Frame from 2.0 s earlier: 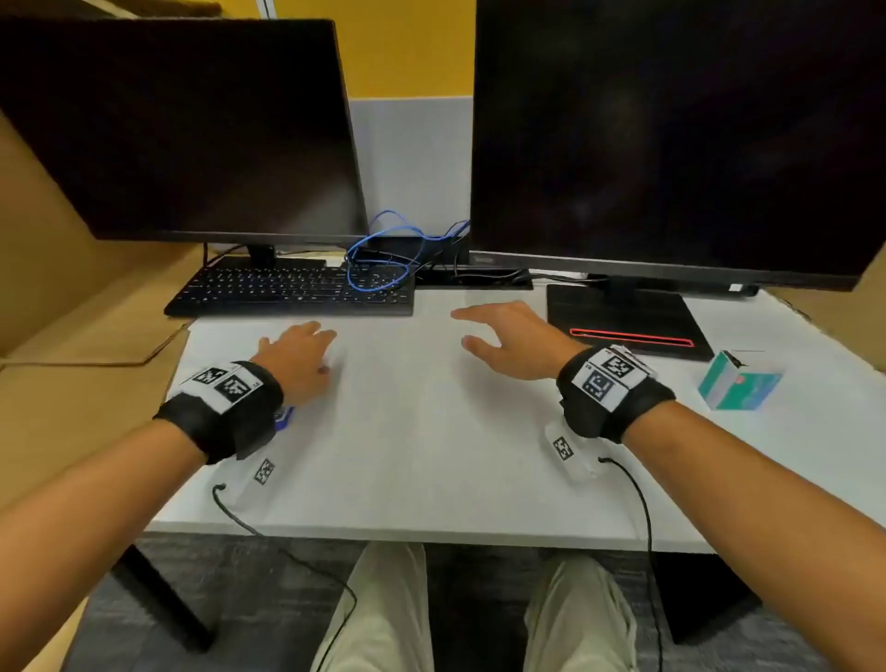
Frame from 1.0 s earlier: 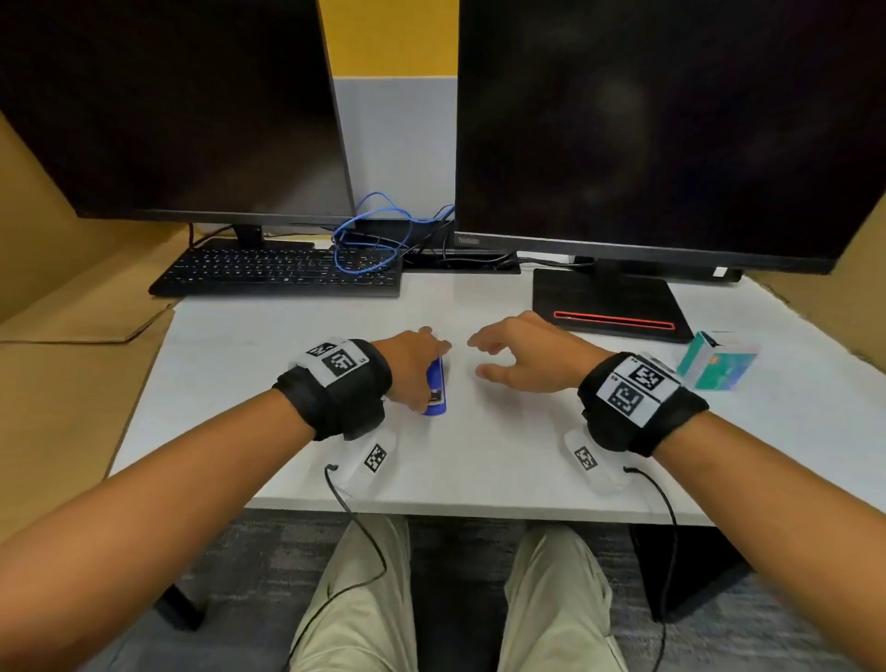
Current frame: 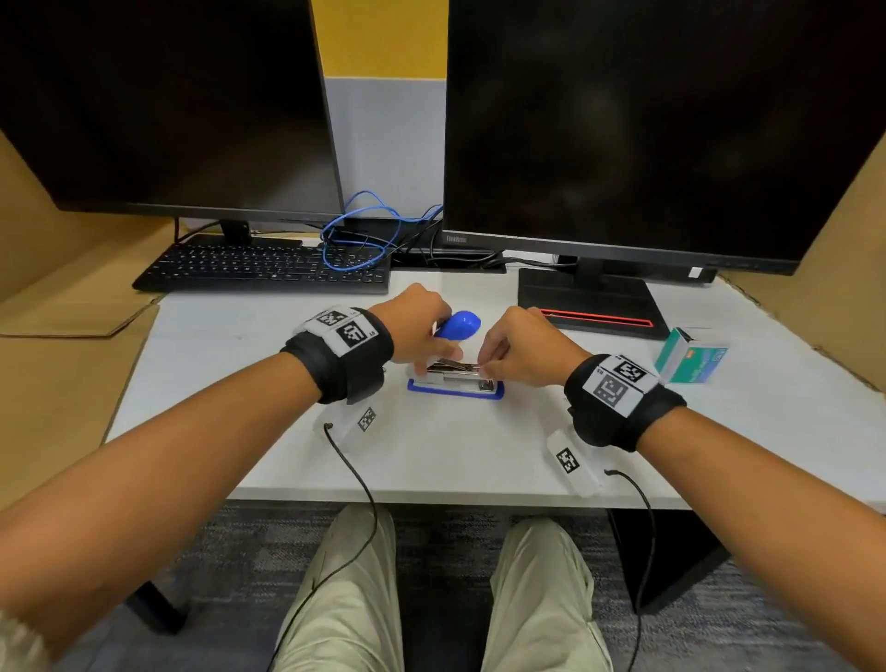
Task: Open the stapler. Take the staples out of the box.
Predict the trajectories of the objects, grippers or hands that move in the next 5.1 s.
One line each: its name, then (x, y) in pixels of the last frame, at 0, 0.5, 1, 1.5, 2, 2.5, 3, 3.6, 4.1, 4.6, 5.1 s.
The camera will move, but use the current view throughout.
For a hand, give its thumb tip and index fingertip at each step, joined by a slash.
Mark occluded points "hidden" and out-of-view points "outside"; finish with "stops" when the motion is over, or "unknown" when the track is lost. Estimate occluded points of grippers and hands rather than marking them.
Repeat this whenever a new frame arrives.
blue stapler: (454, 369) (436, 377) (429, 379) (418, 369) stops
green and white staple box: (691, 358) (691, 358) (691, 358) (691, 358) (698, 356) (634, 360) (603, 371) stops
left hand: (463, 354)/(442, 341) (383, 359)/(378, 356) (366, 381)/(369, 372) (475, 367)/(477, 339) (623, 372)/(620, 342) (617, 372)/(615, 329) (592, 378)/(586, 328) (589, 370)/(583, 323) (589, 373)/(586, 330) (588, 374)/(583, 330) (589, 372)/(584, 321)
right hand: (479, 369)/(479, 369) (489, 362)/(485, 364) (494, 368)/(492, 364) (600, 355)/(599, 331) (680, 344)/(684, 333) (618, 356)/(619, 334) (591, 359)/(591, 342) (592, 320)/(608, 309) (581, 349)/(581, 347) (609, 312)/(589, 299) (594, 328)/(595, 308)

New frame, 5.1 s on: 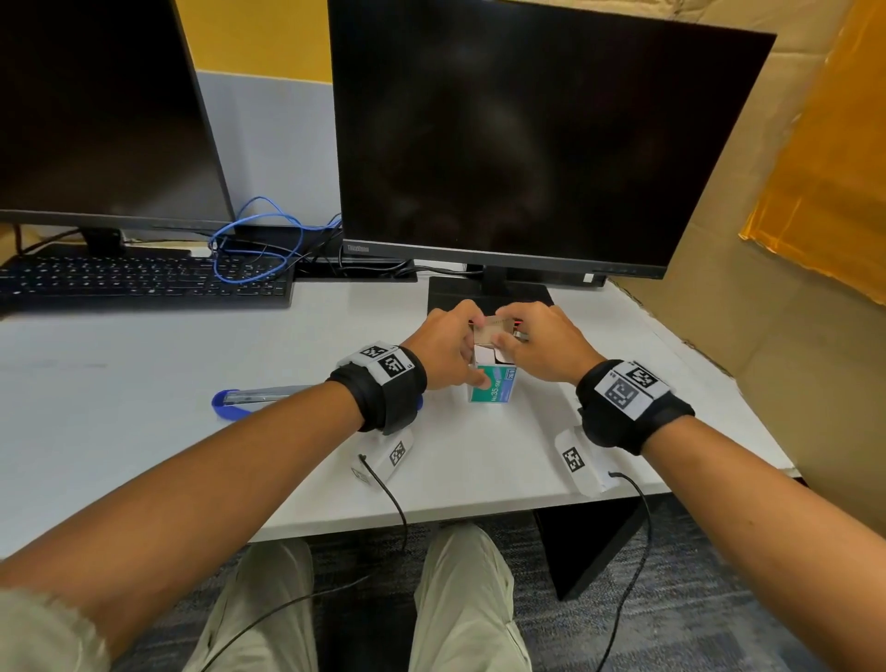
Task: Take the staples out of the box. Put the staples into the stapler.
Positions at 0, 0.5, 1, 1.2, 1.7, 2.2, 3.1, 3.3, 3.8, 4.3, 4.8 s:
blue stapler: (271, 396) (271, 396) (271, 396) (271, 396) (271, 396) (271, 396) (359, 406) (360, 406) (352, 410) stops
green and white staple box: (491, 377) (492, 376) (493, 379) (493, 380) (489, 384) (571, 380) stops
strip of metal staples: hidden hidden hidden hidden hidden (424, 346) (495, 370) (480, 370) (400, 374) (390, 381) (391, 379)
left hand: (490, 379)/(484, 329) (491, 377)/(487, 337) (496, 372)/(489, 349) (495, 367)/(488, 351) (487, 381)/(485, 353) (406, 387)/(399, 357) (383, 394)/(381, 377) stops
right hand: (494, 335)/(496, 315) (508, 329)/(499, 325) (504, 353)/(497, 347) (505, 351)/(498, 349) (485, 354)/(476, 337) (417, 356)/(411, 333) (489, 378)/(486, 370) (476, 380)/(474, 373) (404, 378)/(401, 367) (394, 384)/(393, 375) (401, 386)/(400, 368)

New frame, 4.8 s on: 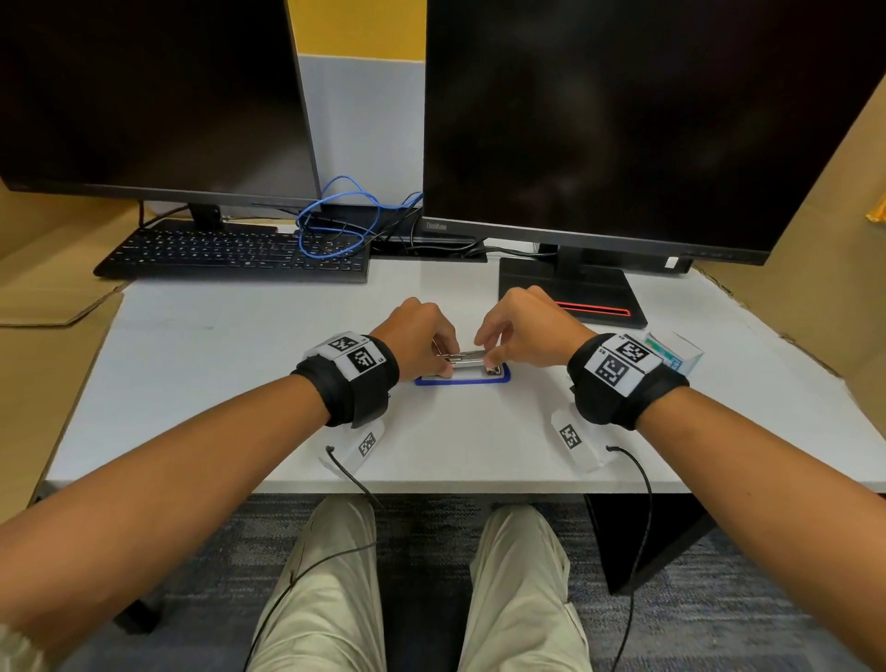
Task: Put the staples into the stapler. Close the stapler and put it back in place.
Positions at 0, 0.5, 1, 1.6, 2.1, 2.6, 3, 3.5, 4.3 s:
blue stapler: (457, 370) (459, 370) (432, 367) (449, 358) (462, 357) (475, 360) (547, 354) (583, 369) (364, 346)
green and white staple box: (671, 355) (671, 355) (671, 355) (671, 355) (671, 355) (671, 355) (671, 355) (678, 357) (452, 323)
left hand: (454, 368)/(456, 352) (454, 368)/(455, 354) (389, 380)/(389, 359) (433, 330)/(420, 296) (485, 352)/(474, 322) (499, 353)/(473, 334) (567, 358)/(545, 338) (590, 385)/(586, 360) (385, 355)/(378, 320)
right hand: (477, 362)/(476, 345) (483, 356)/(475, 349) (482, 359)/(474, 351) (484, 357)/(477, 351) (498, 356)/(495, 348) (556, 354)/(550, 334) (622, 354)/(618, 335) (639, 352)/(628, 330) (460, 326)/(456, 299)

